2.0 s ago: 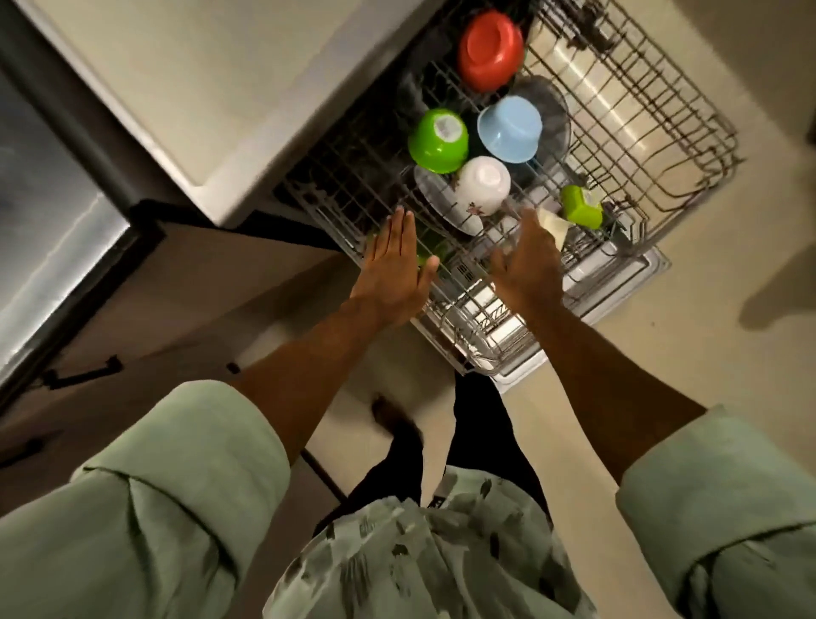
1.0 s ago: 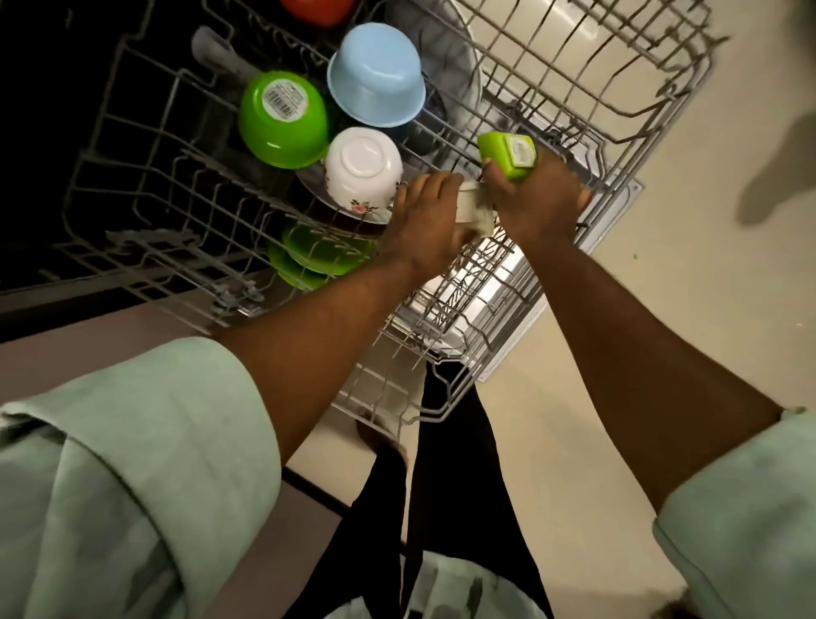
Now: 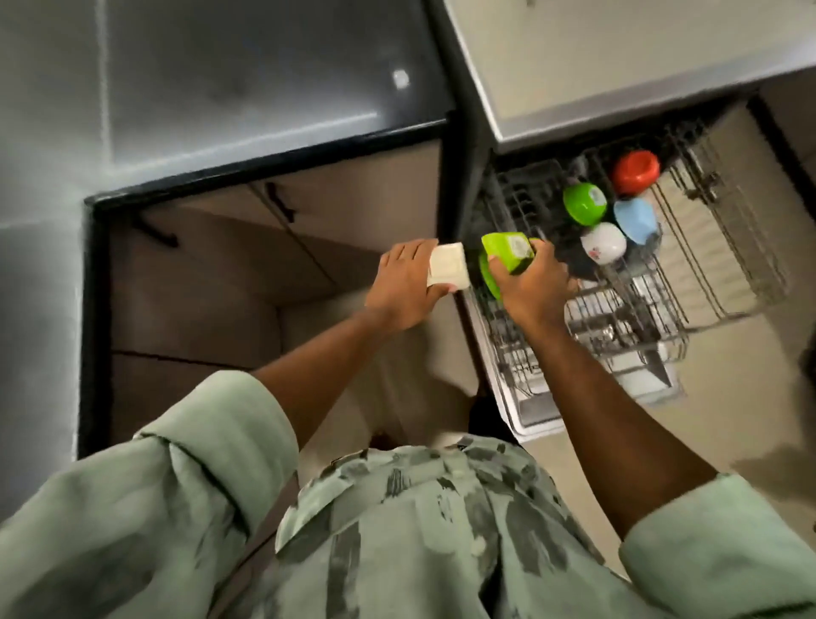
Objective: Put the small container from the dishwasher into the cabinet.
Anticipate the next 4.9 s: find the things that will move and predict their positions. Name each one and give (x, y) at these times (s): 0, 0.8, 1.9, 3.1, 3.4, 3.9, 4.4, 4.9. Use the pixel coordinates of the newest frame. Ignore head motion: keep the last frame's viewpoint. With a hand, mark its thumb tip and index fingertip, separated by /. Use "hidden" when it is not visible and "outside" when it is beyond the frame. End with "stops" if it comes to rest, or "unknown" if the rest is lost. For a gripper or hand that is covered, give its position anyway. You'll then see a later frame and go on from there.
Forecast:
small cream square container: (447, 265) outside hidden hidden hidden hidden hidden hidden
small lime green square container: (507, 250) (103, 171) hidden hidden hidden hidden hidden hidden
left hand: (444, 288)/(422, 243) (29, 225)/outside unknown
right hand: (488, 257)/(527, 243) (55, 176)/(101, 131) unknown

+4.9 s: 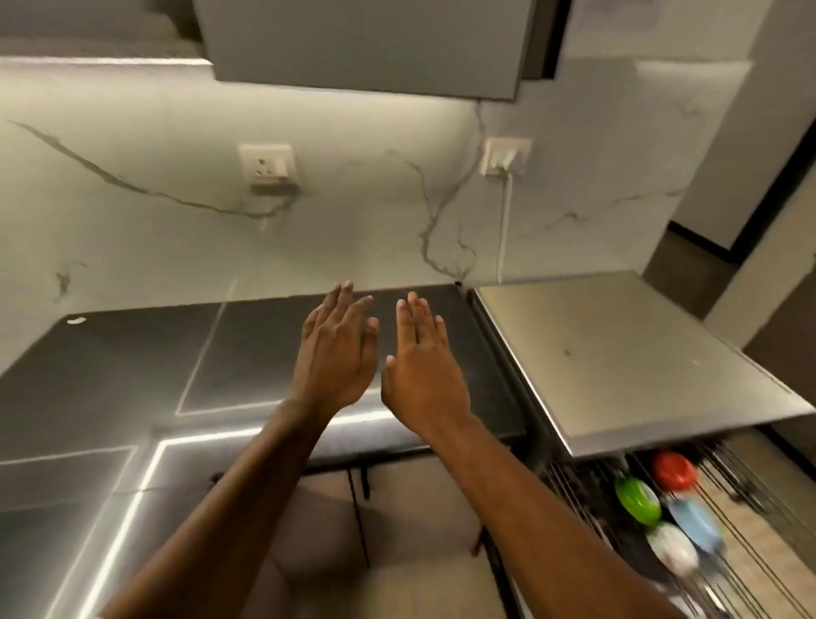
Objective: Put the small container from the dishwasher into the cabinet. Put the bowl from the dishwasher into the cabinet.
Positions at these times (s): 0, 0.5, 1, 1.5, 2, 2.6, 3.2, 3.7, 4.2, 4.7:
green plastic bowl: (639, 500) (639, 500) (639, 500) (639, 500) (645, 501) (639, 501) (556, 526) (362, 539) (188, 477) (35, 301)
white floral bowl: (672, 549) (672, 549) (672, 549) (672, 549) (673, 546) (681, 543) (644, 571) (463, 553) (278, 449) (161, 261)
left hand: (370, 320)/(368, 296) (587, 480)/(588, 450) (678, 531)/(670, 498) (659, 526)/(650, 490) (647, 521)/(633, 479) (645, 521)/(621, 475) (567, 554)/(528, 495) (367, 566)/(318, 511) (216, 488)/(133, 468) (58, 303)/outside
right hand: (391, 352)/(405, 295) (593, 503)/(619, 460) (711, 572)/(749, 557) (679, 557)/(711, 565) (658, 543)/(688, 552) (663, 539)/(698, 547) (624, 577)/(673, 571) (437, 578)/(480, 524) (257, 482)/(293, 410) (135, 284)/(166, 213)

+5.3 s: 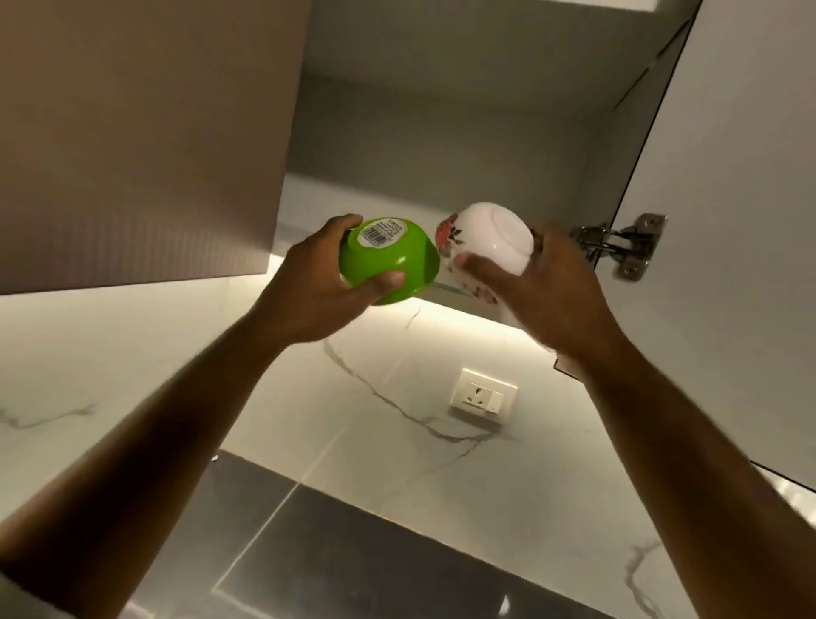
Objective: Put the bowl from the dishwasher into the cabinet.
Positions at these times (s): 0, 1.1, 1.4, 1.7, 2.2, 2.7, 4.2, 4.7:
green plastic bowl: (388, 258) (439, 265) (439, 264) (440, 267) (440, 267) (440, 267) hidden hidden
white floral bowl: (486, 245) (469, 257) (467, 259) (467, 259) (467, 259) (467, 259) hidden hidden
left hand: (408, 274)/(372, 215) (446, 264)/(421, 250) (445, 261)/(421, 245) (439, 246)/(418, 221) (439, 304)/(402, 256) outside/(446, 551) unknown

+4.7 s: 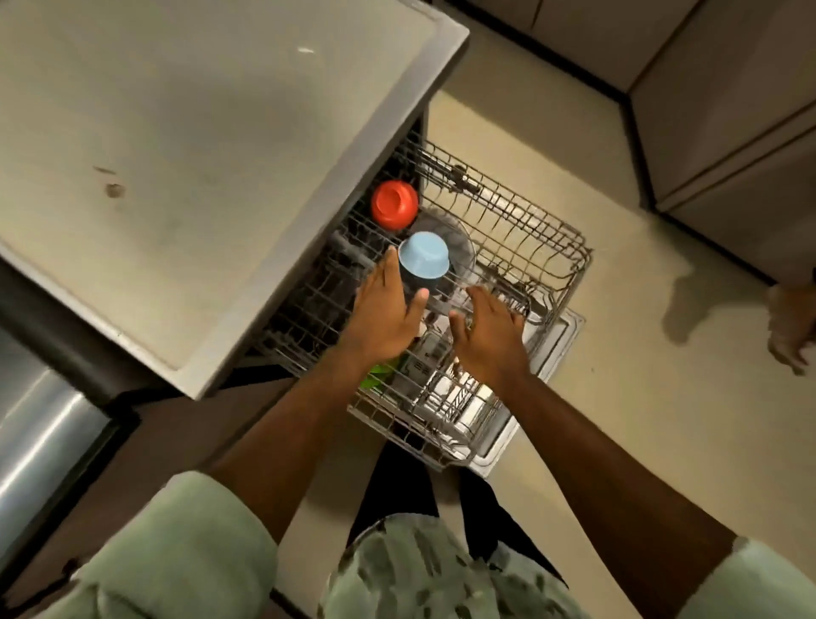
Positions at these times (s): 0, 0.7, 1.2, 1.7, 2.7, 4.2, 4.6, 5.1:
red plastic bowl: (394, 204) (397, 198) (398, 198) (387, 241) outside hidden hidden hidden
light blue plastic bowl: (423, 255) (425, 250) (421, 249) (437, 276) outside hidden hidden hidden
left hand: (423, 288)/(389, 246) (412, 225)/(372, 196) (416, 217)/(368, 191) (408, 265)/(351, 229) outside unknown
right hand: (452, 306)/(471, 282) (409, 262)/(444, 241) (404, 261)/(442, 238) (419, 294)/(468, 258) outside/(313, 563) unknown

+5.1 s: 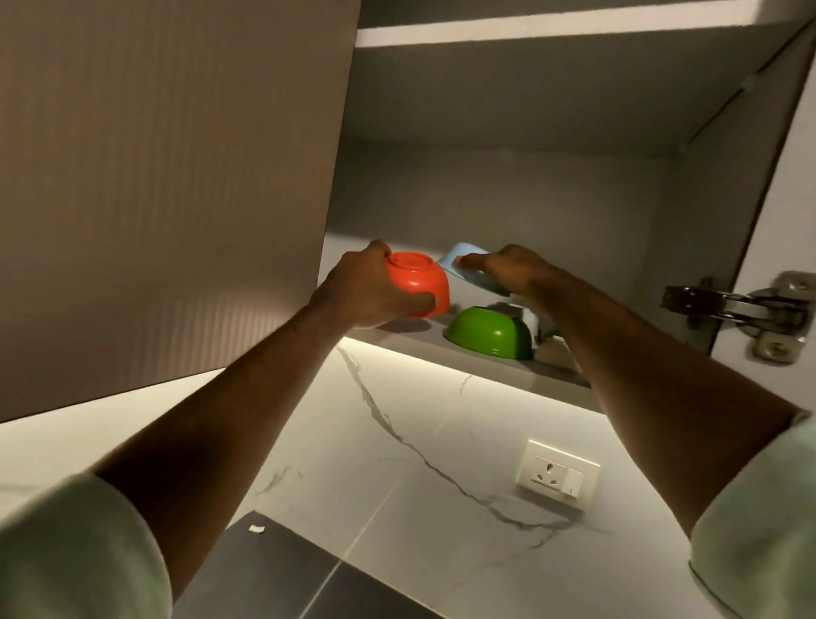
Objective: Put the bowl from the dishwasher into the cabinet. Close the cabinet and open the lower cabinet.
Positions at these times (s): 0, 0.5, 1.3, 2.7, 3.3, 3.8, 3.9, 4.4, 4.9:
red plastic bowl: (416, 283) (408, 306) (403, 304) (403, 307) (403, 307) (403, 307) (403, 307) (403, 307) hidden
light blue plastic bowl: (469, 265) (443, 294) (445, 302) (445, 302) (445, 302) (445, 302) hidden hidden hidden
tall brown cabinet door with grey inner face: (784, 243) (784, 243) (784, 243) (784, 243) outside outside outside (789, 60) (651, 13)
left hand: (438, 305)/(397, 255) (421, 312)/(391, 279) (416, 298)/(385, 262) unknown
right hand: (456, 258)/(480, 273) (429, 290)/(446, 297) (425, 268)/(453, 256) unknown

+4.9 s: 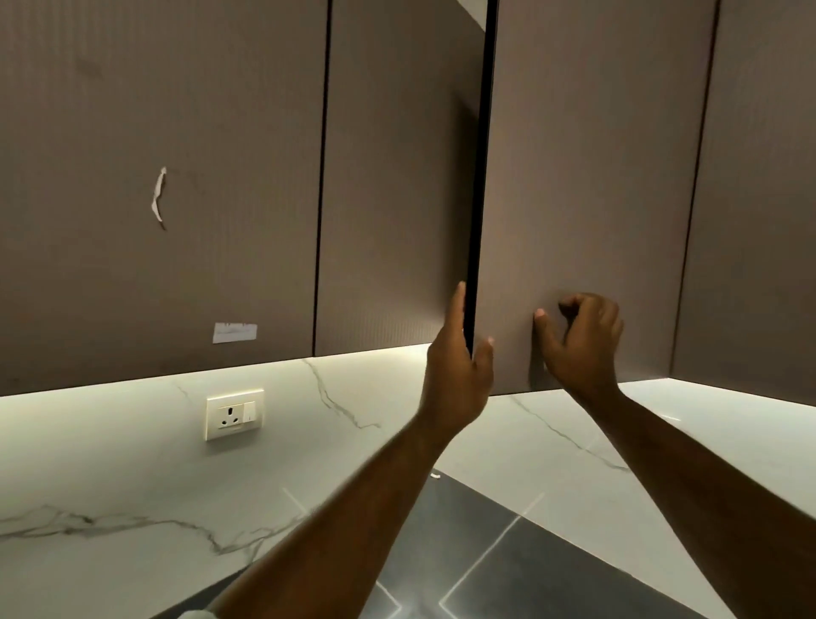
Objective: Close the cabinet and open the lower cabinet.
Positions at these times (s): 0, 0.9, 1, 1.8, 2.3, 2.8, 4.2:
tall brown cabinet door with grey inner face: (589, 191) (550, 233) (547, 236) (574, 241) (580, 239) (573, 275) hidden
left hand: (493, 331)/(465, 287) (470, 331)/(450, 297) (474, 328)/(452, 296) (499, 335)/(490, 312) (492, 353)/(480, 322) (499, 432)/(480, 392) outside
right hand: (542, 311)/(562, 312) (497, 330)/(519, 297) (497, 330)/(518, 296) (527, 338)/(532, 308) (527, 354)/(533, 320) (548, 446)/(562, 399) outside

